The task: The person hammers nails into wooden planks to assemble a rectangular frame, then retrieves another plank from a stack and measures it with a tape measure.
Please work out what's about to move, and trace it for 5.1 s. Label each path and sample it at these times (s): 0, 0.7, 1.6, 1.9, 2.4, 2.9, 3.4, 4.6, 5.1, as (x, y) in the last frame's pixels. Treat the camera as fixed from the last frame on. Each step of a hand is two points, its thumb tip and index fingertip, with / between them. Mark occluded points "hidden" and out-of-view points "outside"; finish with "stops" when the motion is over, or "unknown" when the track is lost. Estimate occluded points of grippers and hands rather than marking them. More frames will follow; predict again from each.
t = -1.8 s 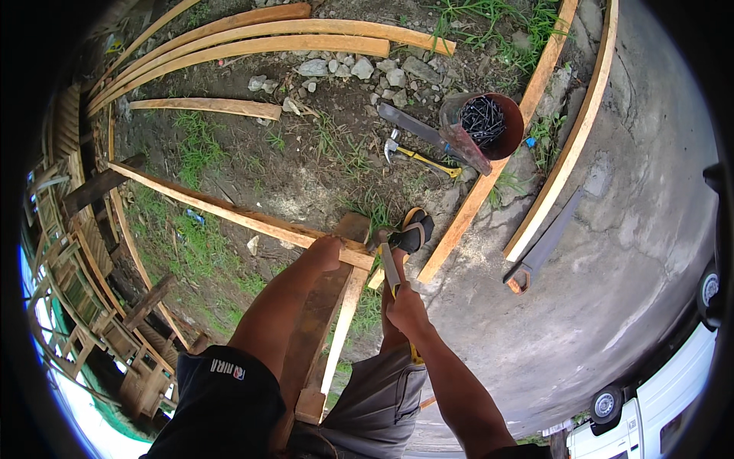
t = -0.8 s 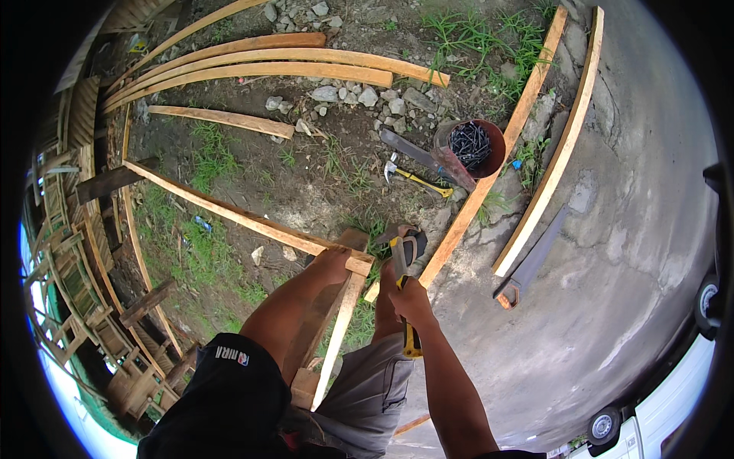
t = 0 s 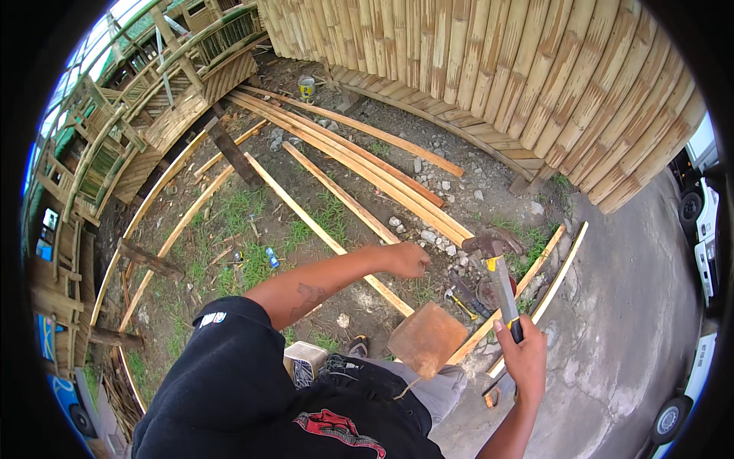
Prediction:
claw hammer with grey shaft and black-yellow grip: (507, 303) (431, 272) (433, 277) (440, 283) (426, 285) (247, 208) (228, 158) (242, 148) (259, 162)
long light wooden plank: (325, 236) (325, 236) (325, 236) (325, 236) (325, 236) (325, 236) (325, 236) (325, 236) (264, 166)
left hand: (417, 272)/(422, 265) (385, 306)/(401, 291) (427, 288)/(433, 294) (429, 279)/(434, 284) (412, 280)/(412, 288) (229, 237)/(232, 232) (213, 189)/(213, 188) (228, 130)/(227, 133) (244, 165)/(243, 169)
right hand: (497, 326)/(507, 335) (428, 289)/(448, 291) (430, 302)/(444, 301) (430, 296)/(446, 296) (420, 298)/(430, 296) (238, 212)/(250, 219) (223, 162)/(235, 162) (237, 149)/(240, 153) (252, 162)/(257, 164)

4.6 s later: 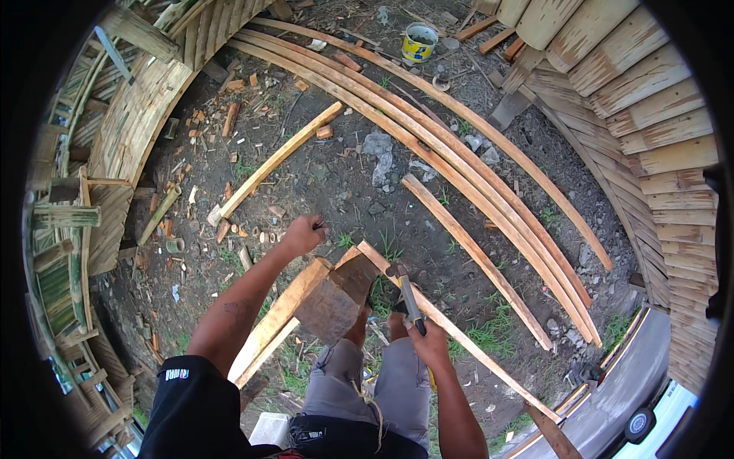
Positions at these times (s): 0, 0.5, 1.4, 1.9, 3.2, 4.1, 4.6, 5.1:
claw hammer with grey shaft and black-yellow grip: (416, 318) (389, 255) (380, 261) (403, 263) (472, 225) (404, 273) (390, 276) (390, 275)
long light wooden plank: (461, 337) (443, 332) (435, 342) (431, 336) (438, 344) (432, 344) (428, 342) (427, 339)
steel nail: (318, 226) hidden hidden (376, 225) (389, 256) stops
left hand: (326, 229)/(322, 231) (349, 252)/(344, 253) (351, 255)/(357, 263) (377, 233)/(373, 239) (386, 260)/(380, 263) (351, 249)/(353, 246) (348, 268)/(345, 257) (346, 262)/(348, 258)
right hand: (409, 327)/(417, 335) (377, 258)/(385, 260) (366, 264)/(378, 263) (392, 260)/(396, 266) (454, 226)/(453, 234) (392, 274)/(400, 274) (380, 282)/(391, 274) (382, 281)/(392, 273)

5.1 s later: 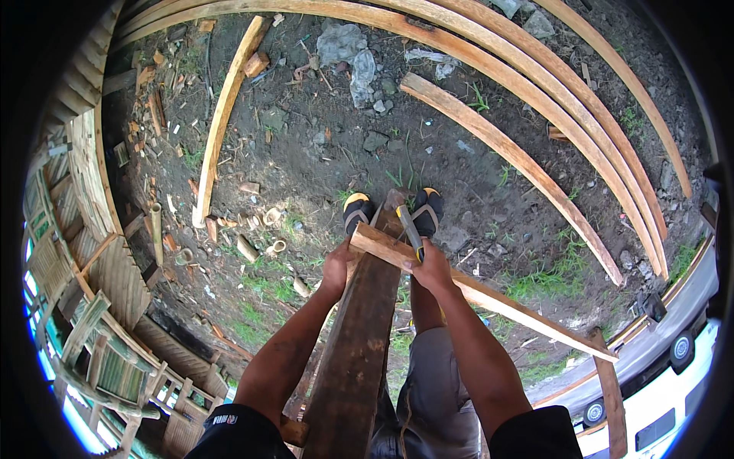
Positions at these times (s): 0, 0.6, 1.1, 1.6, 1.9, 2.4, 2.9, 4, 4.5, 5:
claw hammer with grey shaft and black-yellow grip: (417, 248) (413, 242) (412, 242) (476, 247) (580, 218) (470, 267) (678, 222) (432, 290) (464, 286) (452, 294)
long light wooden plank: (482, 295) (489, 299) (490, 296) (509, 306) (500, 304) (509, 314) (497, 307) (498, 305) (512, 315) (499, 311)
left hand: (348, 253)/(351, 236) (356, 222)/(367, 228) stops
right hand: (406, 262)/(420, 242) (404, 261)/(419, 245) (402, 266)/(417, 247) (461, 249)/(466, 252) (573, 209)/(564, 227) (458, 272)/(466, 273) (685, 195)/(671, 211) (435, 298)/(435, 286) (458, 289)/(471, 282) (461, 273)/(470, 267)

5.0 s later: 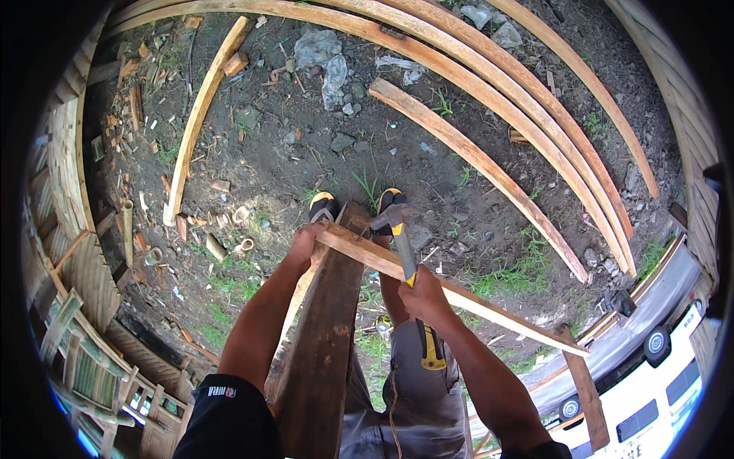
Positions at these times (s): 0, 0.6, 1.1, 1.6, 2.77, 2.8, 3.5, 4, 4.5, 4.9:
claw hammer with grey shaft and black-yellow grip: (412, 278) (511, 229) (399, 282) (465, 265) (659, 202) (598, 215) (431, 278) (417, 251) (473, 175) (455, 228)
left hand: (323, 220)/(328, 222) (323, 221)/(327, 224) (322, 222)/(327, 225) (323, 222)/(327, 225) (323, 223)/(329, 227) (323, 223)/(328, 228) (314, 248)/(321, 234) (316, 251)/(321, 228) (314, 249)/(319, 228) (319, 256)/(323, 231)
right hand: (419, 257)/(428, 253) (489, 241)/(503, 237) (407, 289)/(403, 279) (458, 275)/(465, 264) (612, 180)/(610, 185) (561, 190)/(566, 193) (419, 279)/(425, 276) (414, 247)/(424, 239) (445, 197)/(452, 196) (438, 237)/(441, 235)

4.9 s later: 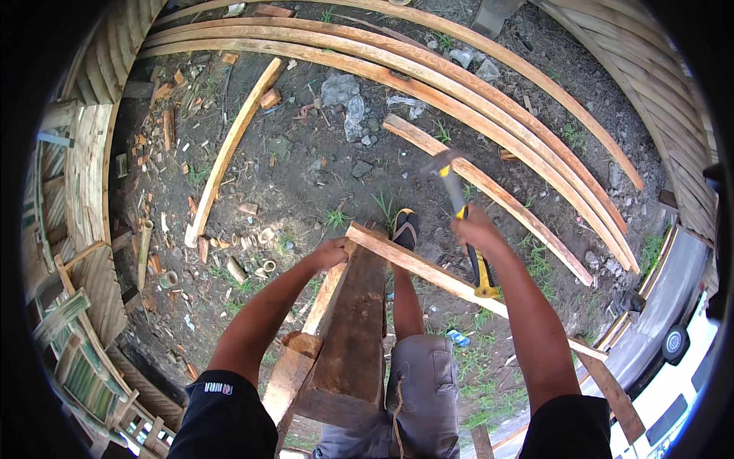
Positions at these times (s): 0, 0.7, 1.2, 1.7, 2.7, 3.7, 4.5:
claw hammer with grey shaft and black-yellow grip: (463, 216) (473, 336) (441, 301) (486, 289) (432, 409) (438, 410) outside
left hand: (346, 260)/(348, 241) (327, 266)/(344, 248) (320, 245)/(329, 238) (313, 256)/(322, 243) (318, 301)/(297, 262) (300, 356)/(290, 325) (344, 444)/(336, 441)
right hand: (451, 224)/(453, 225) (458, 340)/(464, 334) (433, 306)/(439, 303) (477, 296)/(482, 294) (426, 403)/(426, 406) (427, 401)/(428, 405) outside

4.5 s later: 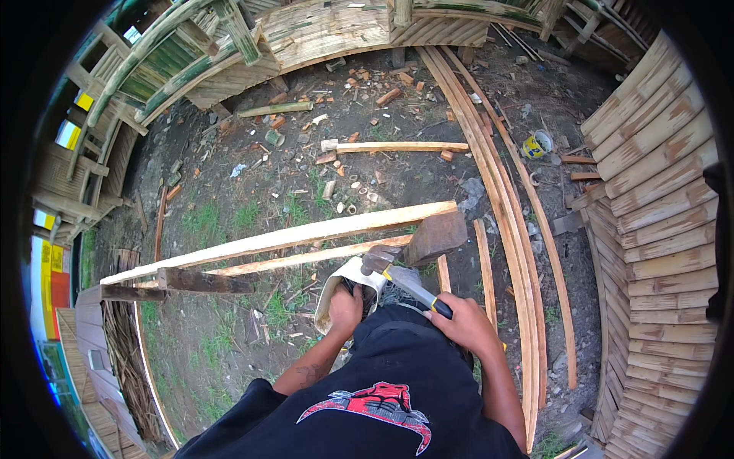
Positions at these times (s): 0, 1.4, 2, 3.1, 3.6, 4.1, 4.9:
claw hammer with grey shaft and black-yellow grip: (422, 294) (470, 302) (454, 281) (481, 266) (492, 264) (496, 260) (538, 269)
steel nail: hidden (478, 214) (436, 256) (430, 260) (430, 261) (430, 261) hidden
left hand: (358, 289)/(344, 289) (484, 213)/(475, 212) (440, 256)/(436, 252) (435, 260)/(432, 257) (422, 243)/(423, 238) (420, 243)/(415, 235) (420, 242)/(417, 234)
right hand: (432, 314)/(441, 311) (464, 297)/(461, 307) (452, 277)/(450, 284) (483, 261)/(479, 268) (493, 261)/(490, 268) (502, 257)/(496, 264) (532, 268)/(526, 274)

